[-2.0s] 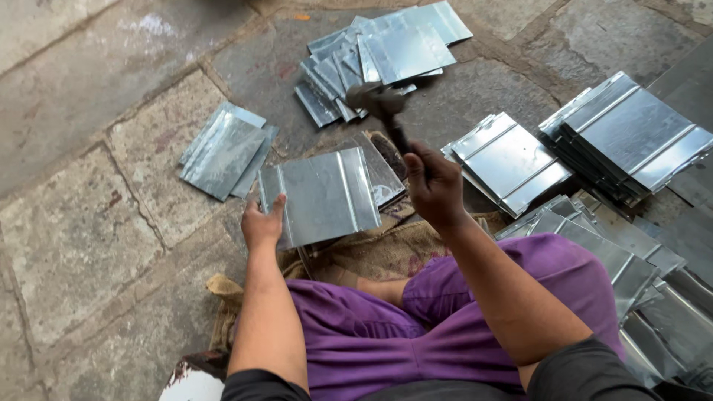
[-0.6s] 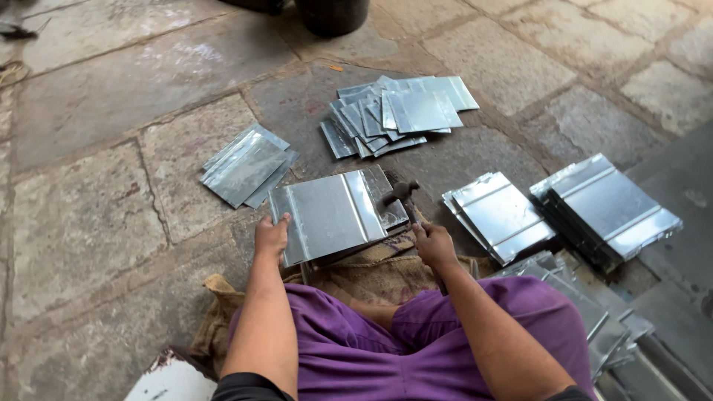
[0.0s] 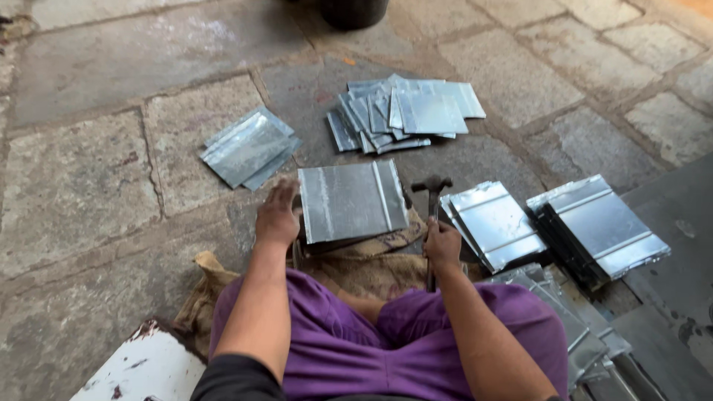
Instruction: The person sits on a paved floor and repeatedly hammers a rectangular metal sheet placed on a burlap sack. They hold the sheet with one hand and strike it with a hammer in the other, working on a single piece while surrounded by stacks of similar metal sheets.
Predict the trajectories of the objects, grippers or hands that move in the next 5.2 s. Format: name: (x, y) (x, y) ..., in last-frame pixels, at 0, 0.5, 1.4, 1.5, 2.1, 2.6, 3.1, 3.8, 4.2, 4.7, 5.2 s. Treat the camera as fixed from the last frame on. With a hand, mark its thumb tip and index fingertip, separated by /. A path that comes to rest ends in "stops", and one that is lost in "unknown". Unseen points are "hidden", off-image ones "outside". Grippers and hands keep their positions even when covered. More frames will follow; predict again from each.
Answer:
rectangular ribbed metal sheet: (352, 202) (345, 199) (312, 193) (314, 193) (312, 188) (316, 190) (318, 191) stops
hammer: (432, 208) (423, 208) (405, 203) (407, 208) (392, 223) (403, 218) (392, 217) (424, 191) (398, 216) (393, 218) (393, 213)
left hand: (297, 205)/(291, 185) (308, 202)/(302, 200) (287, 193)/(268, 199) (287, 193)/(268, 199) (288, 190)/(268, 195) (290, 190)/(269, 190) (291, 191)/(268, 190) (294, 192)/(274, 194) (295, 193)/(276, 197) (295, 192)/(273, 192) (294, 192)/(276, 197)
right hand: (430, 217)/(422, 233) (419, 222)/(419, 229) (405, 226)/(409, 211) (402, 229)/(405, 215) (401, 237)/(403, 229) (410, 236)/(412, 230) (406, 231)/(408, 220) (425, 217)/(425, 206) (408, 229)/(410, 219) (402, 231)/(407, 224) (404, 226)/(407, 218)

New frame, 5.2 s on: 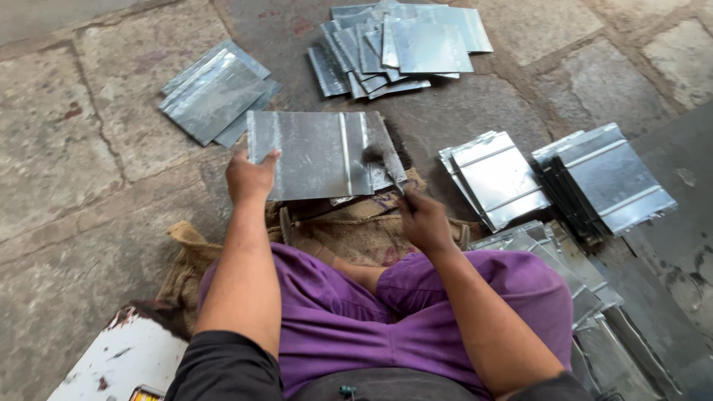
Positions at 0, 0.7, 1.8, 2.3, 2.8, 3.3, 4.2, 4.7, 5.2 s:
rectangular ribbed metal sheet: (309, 155) (308, 158) (307, 164) (307, 165) (306, 161) (308, 166) (309, 167) (307, 176) (307, 172)
hammer: (393, 178) (406, 163) (410, 164) (396, 173) (393, 175) (402, 172) (461, 145) (417, 146) (401, 153)
left hand: (278, 152)/(257, 158) (275, 153)/(252, 158) (274, 156)/(248, 139) (275, 155)/(248, 138) (273, 156)/(247, 139) (277, 158)/(245, 147) (280, 158)/(241, 151) (280, 162)/(241, 156) (279, 162)/(244, 158)
right hand: (406, 194)/(409, 184) (408, 189)/(408, 185) (415, 192)/(417, 182) (402, 195)/(403, 191) (402, 190)/(404, 194) (413, 189)/(414, 187) (450, 186)/(446, 177) (422, 179)/(424, 173) (408, 179)/(410, 177)

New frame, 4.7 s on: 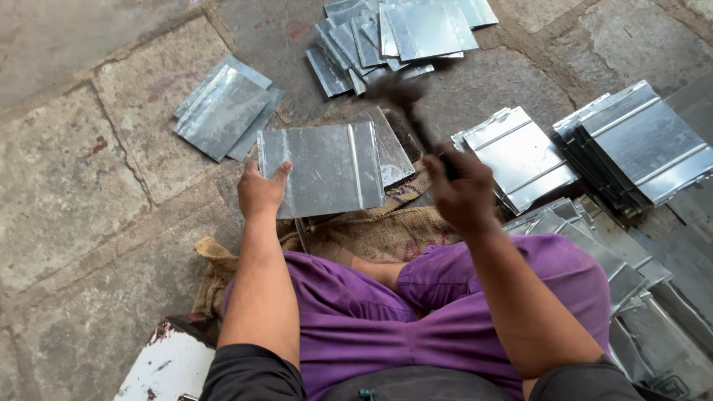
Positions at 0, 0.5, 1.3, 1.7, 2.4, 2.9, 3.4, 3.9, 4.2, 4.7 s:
rectangular ribbed metal sheet: (321, 170) (320, 167) (327, 168) (322, 175) (330, 173) (328, 174) (327, 168) (324, 158) (328, 152) (327, 134)
hammer: (419, 126) (407, 135) (462, 116) (425, 115) (444, 122) (431, 100) (413, 100) (415, 112) (427, 135) (438, 123)
left hand: (292, 161)/(256, 161) (290, 162)/(258, 163) (295, 162)/(262, 161) (292, 165)/(262, 163) (297, 164)/(263, 163) (295, 167)/(268, 168) (294, 165)/(267, 167) (286, 157)/(267, 161) (287, 150)/(272, 156) (285, 144)/(275, 152)
right hand: (429, 161)/(432, 154) (417, 162)/(420, 159) (448, 152)/(440, 146) (435, 149)/(434, 145) (442, 150)/(434, 139) (433, 142)/(427, 139) (420, 137)/(416, 138) (425, 147)/(423, 145) (429, 158)/(434, 157) (460, 147)/(453, 161)

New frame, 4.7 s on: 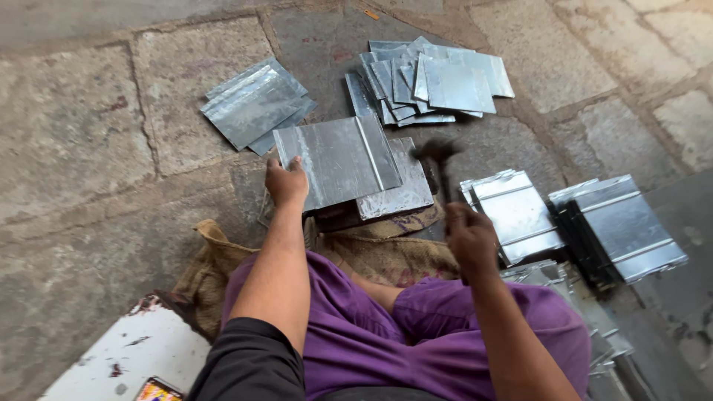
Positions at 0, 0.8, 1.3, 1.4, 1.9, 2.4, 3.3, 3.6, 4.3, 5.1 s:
rectangular ribbed metal sheet: (338, 162) (335, 162) (330, 163) (330, 164) (337, 163) (338, 162) (344, 168) (348, 167) stops
hammer: (444, 182) (478, 159) (426, 193) (464, 163) (416, 199) (460, 198) (456, 169) (584, 249) (466, 203) (427, 187)
left hand: (296, 157)/(282, 162) (294, 158)/(282, 163) (290, 158)/(270, 157) (289, 160)/(271, 158) (296, 157)/(282, 157) (297, 160)/(286, 160) (304, 159)/(293, 161) stops
right hand: (459, 207)/(448, 217) (481, 200)/(473, 205) (436, 214)/(432, 214) (471, 207)/(466, 203) (428, 220)/(424, 223) (454, 224)/(452, 218) (469, 203)/(460, 216) (475, 229)/(472, 225) (456, 225)/(455, 221) (438, 222)/(436, 222)

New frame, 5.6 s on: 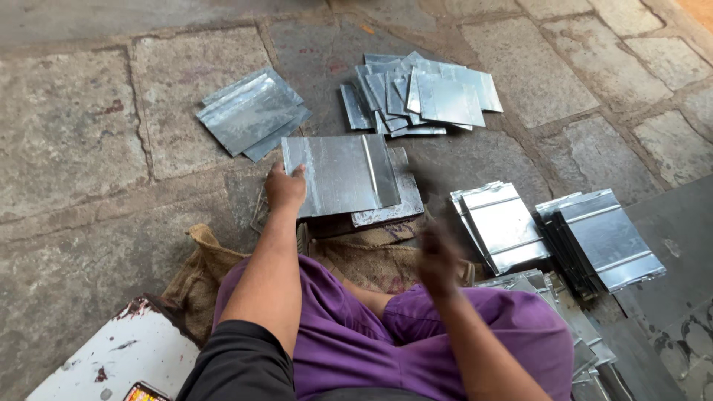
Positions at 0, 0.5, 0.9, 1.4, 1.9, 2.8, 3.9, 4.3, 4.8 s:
hammer: (429, 200) (623, 265) (487, 157) (410, 201) (431, 205) (465, 156) (411, 192) (632, 270) (589, 158)
right hand: (428, 230)/(430, 227) (494, 224)/(495, 214) (468, 208)/(466, 200) (418, 230)/(419, 231) (417, 235)/(421, 225) (460, 206)/(457, 206) (416, 224)/(415, 224) (499, 229)/(504, 219) (503, 212)/(498, 208)

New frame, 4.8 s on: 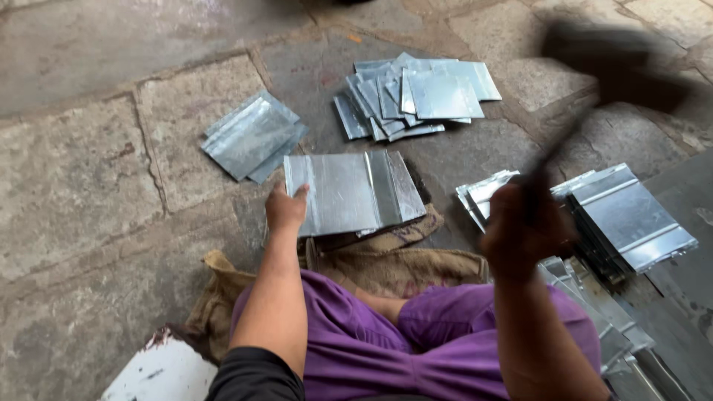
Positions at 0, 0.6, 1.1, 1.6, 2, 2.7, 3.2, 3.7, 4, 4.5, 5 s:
rectangular ribbed metal sheet: (343, 194) (344, 194) (344, 201) (344, 201) (343, 206) (341, 209) (343, 213) (342, 215) (341, 217) (338, 221) (337, 223)
hammer: (574, 128) (468, 136) (420, 171) (402, 204) (620, 133) (488, 126) (410, 175) (406, 204) (537, 150) (431, 165) (403, 194)
left hand: (307, 186)/(283, 184) (310, 188)/(286, 183) (309, 192)/(285, 187) (310, 192)/(286, 186) (312, 192)/(280, 181) (316, 196)/(287, 179) (317, 197)/(286, 181) (315, 200)/(287, 182) (315, 199)/(286, 181) (313, 202)/(286, 185) (311, 204)/(284, 188)
right hand: (496, 198)/(492, 194) (468, 195)/(470, 194) (427, 215)/(428, 210) (424, 227)/(426, 214) (548, 177)/(556, 156) (477, 174)/(484, 158) (422, 203)/(423, 198) (413, 222)/(413, 219) (495, 191)/(494, 177) (443, 199)/(452, 182) (414, 219)/(416, 213)

